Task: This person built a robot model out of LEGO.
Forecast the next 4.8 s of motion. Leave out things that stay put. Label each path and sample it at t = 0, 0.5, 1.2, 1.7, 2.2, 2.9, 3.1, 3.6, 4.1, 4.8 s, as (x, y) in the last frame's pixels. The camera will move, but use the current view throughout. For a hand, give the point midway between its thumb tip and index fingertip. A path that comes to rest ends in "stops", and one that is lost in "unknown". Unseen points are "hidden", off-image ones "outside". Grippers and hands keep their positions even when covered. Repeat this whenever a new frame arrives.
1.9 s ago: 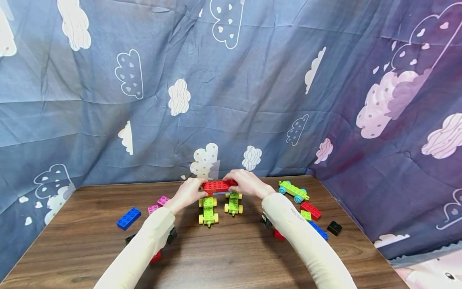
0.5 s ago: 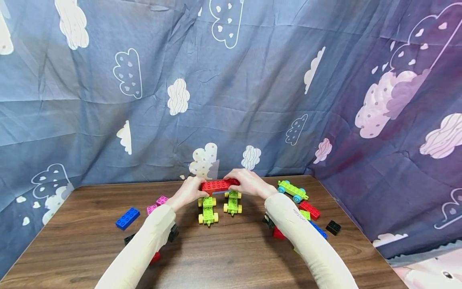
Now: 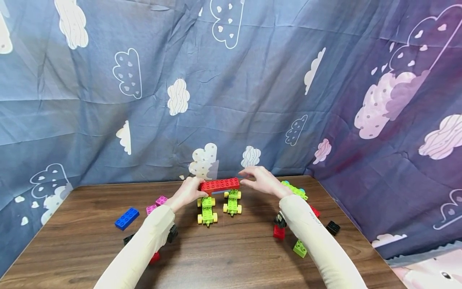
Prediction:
LEGO model with red beam and two green wheeled bases: (220, 197) (219, 197) (219, 196) (220, 198) (221, 202) (221, 206) (222, 207) stops
right hand: (247, 179) (251, 195) (246, 201) (247, 205) (249, 210) (250, 217) (250, 219) (250, 198) (243, 193) (243, 196)

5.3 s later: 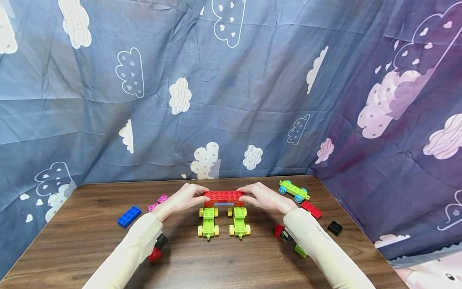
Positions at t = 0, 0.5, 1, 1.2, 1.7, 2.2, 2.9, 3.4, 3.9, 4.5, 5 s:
left hand: (217, 196) (217, 196) (218, 197) (217, 196) (217, 196) (217, 196) (217, 197) (215, 196) (214, 197) (209, 194) (185, 196)

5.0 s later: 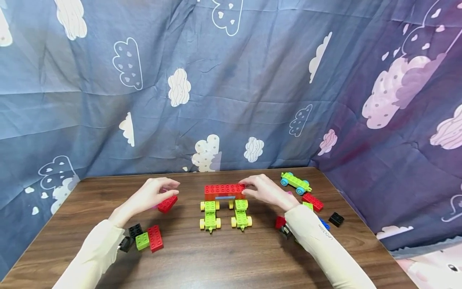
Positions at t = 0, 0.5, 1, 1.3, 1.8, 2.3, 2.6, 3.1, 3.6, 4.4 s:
black square LEGO brick: (135, 231) (135, 231) (135, 231) (138, 229) (143, 223) (145, 220) (145, 220) (155, 206) (176, 193) (199, 185)
left hand: (186, 190) (160, 211) (148, 226) (151, 223) (155, 218) (154, 220) (153, 220) (163, 206) (182, 192) (206, 185)

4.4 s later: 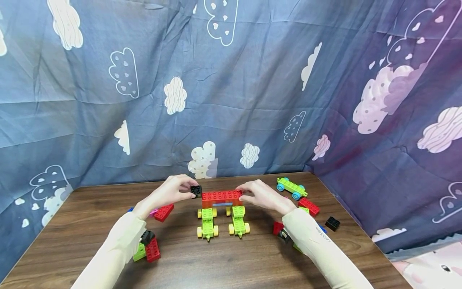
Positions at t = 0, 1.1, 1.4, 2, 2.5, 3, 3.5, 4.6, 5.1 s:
right hand: (244, 195) (244, 194) (244, 194) (244, 195) (244, 195) (245, 195) (245, 195) (297, 191) (331, 210)

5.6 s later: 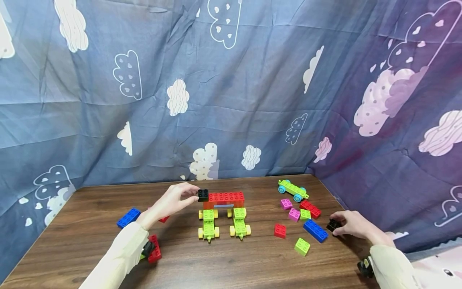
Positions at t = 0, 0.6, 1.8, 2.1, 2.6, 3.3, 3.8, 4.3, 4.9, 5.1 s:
black square LEGO brick: (334, 226) (327, 216) (277, 197) (267, 194) (253, 192) (245, 193) stops
right hand: (339, 225) (333, 216) (283, 197) (273, 193) (259, 192) (252, 192) stops

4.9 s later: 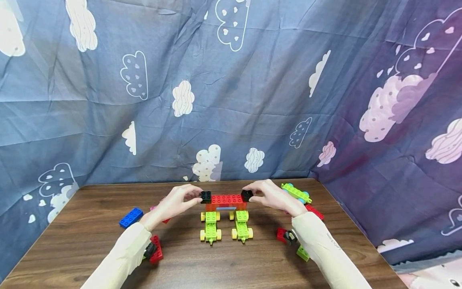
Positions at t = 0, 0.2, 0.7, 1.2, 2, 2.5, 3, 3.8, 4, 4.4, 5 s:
left hand: (210, 197) (210, 197) (209, 197) (210, 197) (210, 196) (210, 197) (210, 197) (187, 207) (177, 214) (162, 229) (151, 249)

